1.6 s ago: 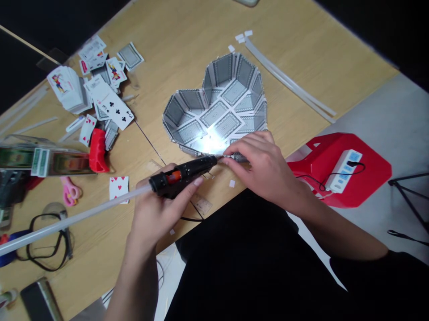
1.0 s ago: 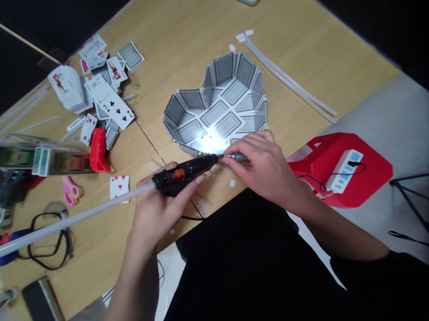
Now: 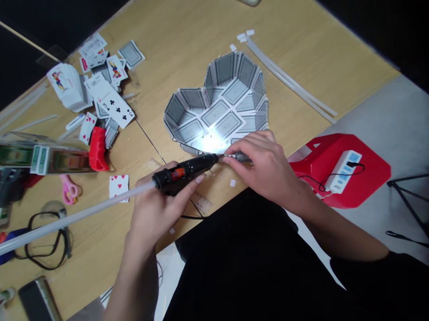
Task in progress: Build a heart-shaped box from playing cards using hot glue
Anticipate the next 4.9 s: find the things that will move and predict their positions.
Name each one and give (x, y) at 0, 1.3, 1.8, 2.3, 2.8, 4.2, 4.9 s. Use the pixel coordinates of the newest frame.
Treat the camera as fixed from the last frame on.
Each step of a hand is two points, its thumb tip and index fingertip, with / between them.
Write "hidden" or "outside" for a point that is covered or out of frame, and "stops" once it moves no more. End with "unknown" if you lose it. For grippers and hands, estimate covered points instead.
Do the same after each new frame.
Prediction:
black hot glue gun: (182, 174) (181, 175) (176, 175) (171, 175) (165, 175) (186, 175) (173, 176)
left hand: (200, 178)/(190, 186) (198, 178)/(190, 180) (195, 178)/(187, 178) (191, 178)/(184, 179) (185, 178)/(182, 172) (204, 179)/(197, 181) (192, 180)/(188, 178)

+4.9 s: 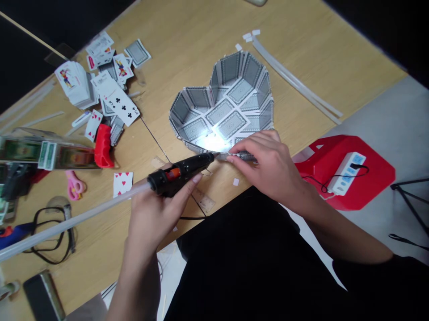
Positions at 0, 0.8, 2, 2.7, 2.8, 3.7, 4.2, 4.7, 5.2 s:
black hot glue gun: (178, 174) (183, 173) (122, 196) (132, 191) (135, 183) (122, 188) stops
left hand: (197, 178)/(192, 176) (201, 177)/(195, 175) (140, 194)/(142, 205) (144, 199)/(136, 218) (149, 191)/(142, 200) (213, 157)/(213, 156) stops
right hand: (230, 156)/(233, 159) (230, 156)/(232, 160) (228, 158)/(233, 158) (233, 156)/(232, 161) (233, 156)/(232, 160) (226, 160)/(230, 160) (233, 157)/(231, 158) (242, 144)/(244, 151) (222, 161)/(228, 158)

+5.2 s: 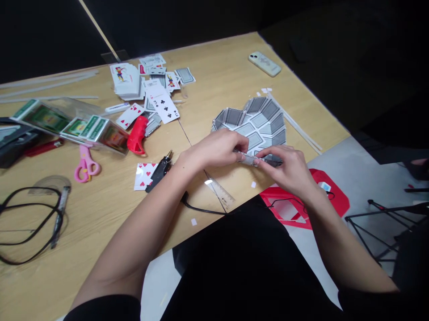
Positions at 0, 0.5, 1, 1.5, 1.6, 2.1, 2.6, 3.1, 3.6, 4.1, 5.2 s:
clear plastic ruler: (214, 187) (214, 187) (214, 187) (214, 187) (214, 187) (214, 187) (214, 187) (214, 187) (214, 187) (210, 177) (205, 144)
left hand: (242, 157)/(243, 157) (243, 157)/(243, 157) (242, 157)/(243, 157) (242, 157)/(244, 157) (242, 157)/(244, 158) (242, 157)/(243, 158) (243, 157)/(243, 157) (243, 157)/(243, 158) (217, 175)/(222, 176) (218, 183)/(221, 188) (241, 149)/(241, 150)

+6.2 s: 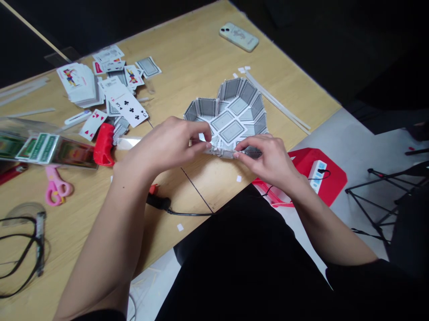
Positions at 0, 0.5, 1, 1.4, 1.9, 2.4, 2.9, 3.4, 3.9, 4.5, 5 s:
clear plastic ruler: (162, 144) (157, 143) (164, 146) (171, 147) (147, 142) (160, 145) (151, 143) (173, 151) (129, 143) (185, 168) (185, 168)
left hand: (208, 145)/(208, 145) (204, 144)/(204, 144) (208, 144)/(209, 143) (214, 147)/(216, 148) (201, 143)/(200, 145) (207, 145)/(207, 147) (202, 143)/(199, 147) (217, 147)/(217, 151) (193, 146)/(187, 147) (220, 153)/(219, 151) (230, 151)/(229, 154)

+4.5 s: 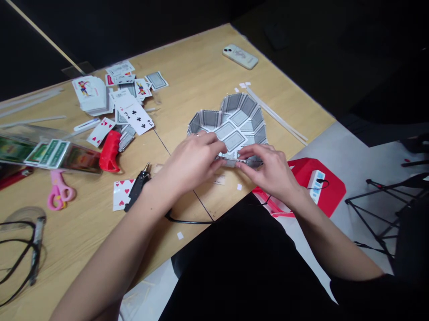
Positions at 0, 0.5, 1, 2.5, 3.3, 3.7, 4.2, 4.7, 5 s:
left hand: (222, 162)/(222, 159) (232, 159)/(231, 162) (230, 161)/(225, 160) (204, 141)/(199, 148) (193, 123)/(176, 143) (185, 123)/(177, 132) (182, 132)/(180, 135) (196, 135)/(196, 141) (208, 145)/(210, 149)
right hand: (236, 165)/(239, 158) (239, 162)/(239, 164) (239, 162)/(239, 164) (239, 162)/(239, 164) (240, 162)/(239, 164) (252, 153)/(249, 152) (250, 153)/(252, 155) (244, 162)/(242, 161) (238, 170)/(240, 164)

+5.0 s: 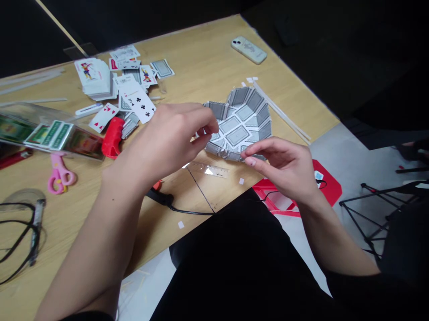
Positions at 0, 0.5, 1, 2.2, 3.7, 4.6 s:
left hand: (216, 135)/(217, 139) (220, 141)/(229, 145) (239, 167)/(234, 166) (200, 144)/(200, 140) (197, 148)/(198, 145) (194, 167)/(193, 164)
right hand: (244, 161)/(247, 155) (245, 163)/(243, 163) (243, 169)/(251, 168) (254, 162)/(254, 164) (253, 159)/(255, 163) (234, 161)/(236, 156)

